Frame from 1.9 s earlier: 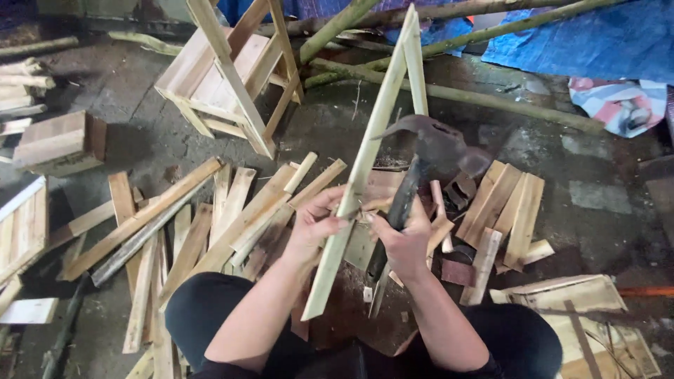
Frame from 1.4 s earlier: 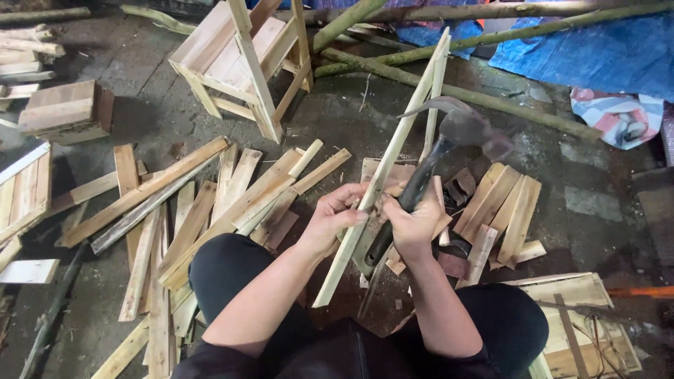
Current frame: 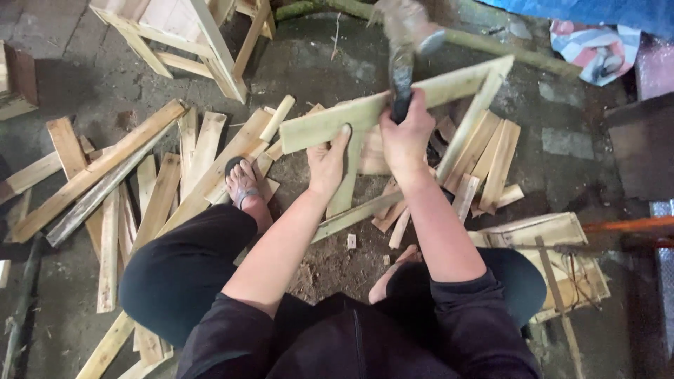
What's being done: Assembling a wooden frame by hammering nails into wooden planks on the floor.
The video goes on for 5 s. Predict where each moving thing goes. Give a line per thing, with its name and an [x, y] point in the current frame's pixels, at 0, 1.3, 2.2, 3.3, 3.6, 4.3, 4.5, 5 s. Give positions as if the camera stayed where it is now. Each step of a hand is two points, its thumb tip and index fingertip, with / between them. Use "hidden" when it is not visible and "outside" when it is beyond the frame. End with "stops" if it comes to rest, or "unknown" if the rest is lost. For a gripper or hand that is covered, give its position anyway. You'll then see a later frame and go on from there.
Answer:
claw hammer with black handle: [401, 74] [359, 116] [373, 124] [370, 147] [363, 146] [372, 133] [372, 123] [361, 142]
wooden four-plank frame: [379, 116] [364, 141] [354, 133] [360, 136] [359, 136] [361, 139] [357, 140] [352, 139]
left hand: [348, 132]/[344, 120] [333, 142]/[330, 152] [328, 140]/[327, 147] [332, 142]/[331, 151] stops
right hand: [388, 110]/[401, 97] [360, 127]/[366, 124] [369, 134]/[374, 131] [378, 151]/[370, 139] [376, 145]/[364, 137] [379, 135]/[371, 124] [371, 135]/[374, 122] [359, 156]/[366, 144]

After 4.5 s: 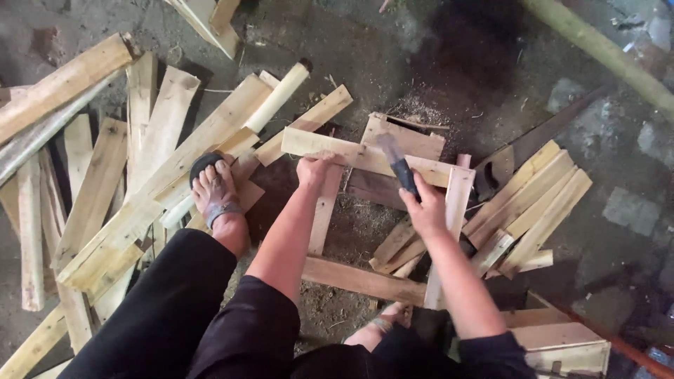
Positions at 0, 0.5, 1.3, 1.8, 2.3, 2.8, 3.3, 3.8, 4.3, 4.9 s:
claw hammer with black handle: [402, 172] [378, 186] [374, 198] [374, 195] [380, 191] [381, 177] [381, 178] [366, 190] [366, 192] [394, 175]
left hand: [334, 159]/[327, 164] [336, 158]/[327, 165] [336, 160]/[327, 168] [335, 159]/[327, 166] [334, 159]/[327, 168] [333, 158]/[326, 166] [334, 159]/[327, 167] [337, 160]/[329, 166] [334, 158]/[327, 166] [328, 166]/[313, 171]
right hand: [395, 190]/[406, 170] [370, 207]/[383, 190] [385, 204]/[377, 188] [387, 201]/[380, 186] [392, 198]/[384, 181] [382, 197]/[388, 175] [384, 197]/[388, 174] [373, 200]/[373, 182] [366, 204]/[371, 184] [390, 196]/[398, 182]

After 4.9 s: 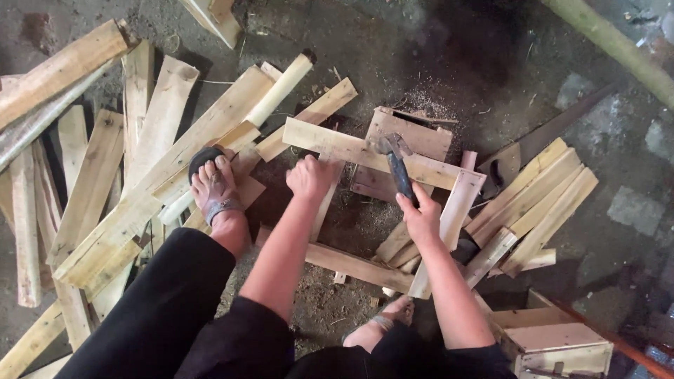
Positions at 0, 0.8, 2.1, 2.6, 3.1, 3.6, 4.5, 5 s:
claw hammer with black handle: [400, 174] [404, 174] [392, 181] [388, 194] [402, 185] [398, 179] [392, 173] [385, 172]
wooden four-plank frame: [377, 157] [374, 165] [395, 157] [393, 163] stops
left hand: [332, 164]/[317, 169] [353, 154]/[336, 149] [366, 152]/[350, 157] [368, 155]/[353, 156] [358, 146]/[350, 149] [356, 146]/[348, 148] [352, 146]/[348, 153] [349, 148]/[343, 153]
right hand: [395, 195]/[404, 180] [397, 193]/[406, 180] [389, 202]/[401, 187] [396, 211]/[399, 194] [398, 204]/[406, 182] [396, 197]/[403, 175] [390, 193]/[398, 172] [386, 194]/[394, 174]

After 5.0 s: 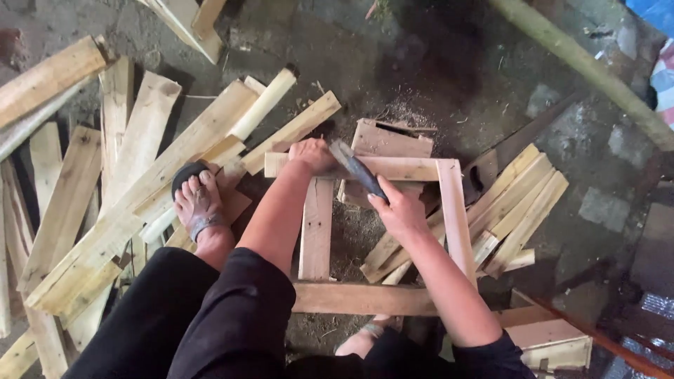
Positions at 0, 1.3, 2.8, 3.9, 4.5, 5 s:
claw hammer with black handle: [364, 176] [370, 174] [372, 170] [349, 162] [364, 173] [367, 178]
wooden four-plank frame: [375, 168] [371, 163] [358, 161] [359, 165] [355, 162] [355, 160]
left hand: [328, 152]/[323, 157] [326, 185]/[309, 185] [321, 179]/[310, 180] stops
right hand: [366, 198]/[373, 178] [369, 194]/[377, 173] [369, 189]/[379, 168] [361, 178]/[356, 159] [368, 190]/[370, 164] [369, 196]/[374, 172]

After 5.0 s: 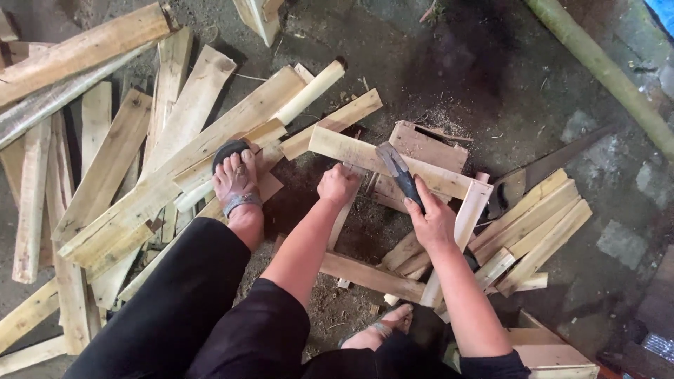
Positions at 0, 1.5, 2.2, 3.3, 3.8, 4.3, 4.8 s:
claw hammer with black handle: [405, 182] [518, 262] [516, 328] [493, 372] outside [571, 361] [578, 367]
wooden four-plank frame: [390, 164] [496, 220] outside [547, 372] [550, 316] [521, 294] [515, 291]
left hand: [354, 177]/[346, 177] [442, 226]/[440, 200] outside outside [431, 263]/[454, 218] [387, 260]/[404, 233] [388, 238]/[392, 179]
right hand: [405, 200]/[413, 177] [475, 277]/[490, 280] [473, 330]/[492, 329] [523, 356]/[525, 347] [621, 374]/[591, 341] [664, 340]/[622, 301] [672, 340]/[631, 316]

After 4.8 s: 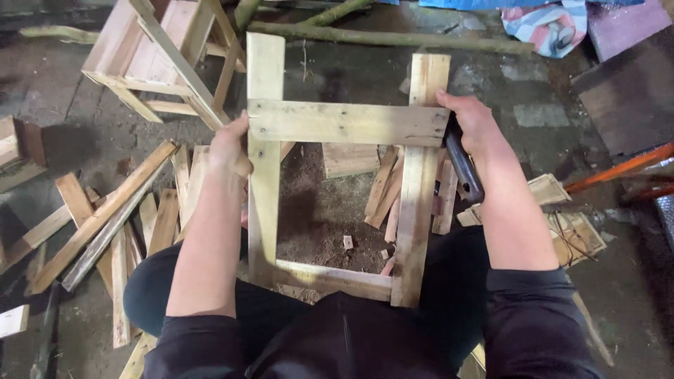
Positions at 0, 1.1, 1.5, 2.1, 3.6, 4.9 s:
claw hammer with black handle: [459, 156] [452, 174] [457, 156] [429, 191] [416, 129] [423, 118]
wooden four-plank frame: [345, 124] [363, 84] [351, 73] [327, 146] [326, 146] [350, 153]
left hand: [247, 115]/[255, 111] [262, 123]/[259, 129] [254, 125]/[256, 128] [258, 141]/[248, 132] [278, 134]/[223, 120] [388, 165]/[378, 166]
right hand: [441, 93]/[435, 105] [425, 121]/[431, 122] [438, 104]/[445, 103] [402, 169]/[408, 145] [398, 162]/[399, 153] [412, 147]/[422, 148]

